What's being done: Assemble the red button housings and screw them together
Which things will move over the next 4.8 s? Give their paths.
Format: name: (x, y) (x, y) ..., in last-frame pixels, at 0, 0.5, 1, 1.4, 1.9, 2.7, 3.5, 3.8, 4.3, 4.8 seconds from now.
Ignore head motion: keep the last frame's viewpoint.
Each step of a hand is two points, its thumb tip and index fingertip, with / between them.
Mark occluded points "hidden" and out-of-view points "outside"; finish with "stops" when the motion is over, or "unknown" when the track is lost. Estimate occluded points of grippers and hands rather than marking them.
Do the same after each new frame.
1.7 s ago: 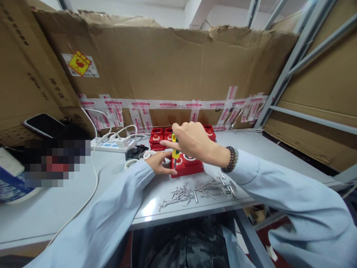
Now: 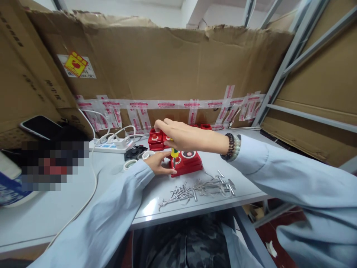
green and yellow screwdriver: (175, 152) (169, 145) (170, 145) (171, 144) (170, 144) (170, 143) (169, 142) (171, 132) (214, 123) (207, 141)
left hand: (175, 172)/(178, 158) (178, 157)/(170, 153) (176, 156)/(171, 152) (175, 156)/(172, 150) (176, 159)/(172, 153) (176, 157)/(173, 149) (176, 168)/(173, 165) (176, 164)/(174, 163) (182, 171)/(181, 160) (180, 164)/(178, 144)
right hand: (167, 143)/(160, 135) (162, 142)/(159, 138) (162, 142)/(161, 139) (166, 142)/(163, 141) (165, 143)/(161, 138) (169, 146)/(163, 135) (170, 147)/(163, 133) (171, 129)/(167, 115) (206, 125)/(204, 119) (198, 148)/(195, 136)

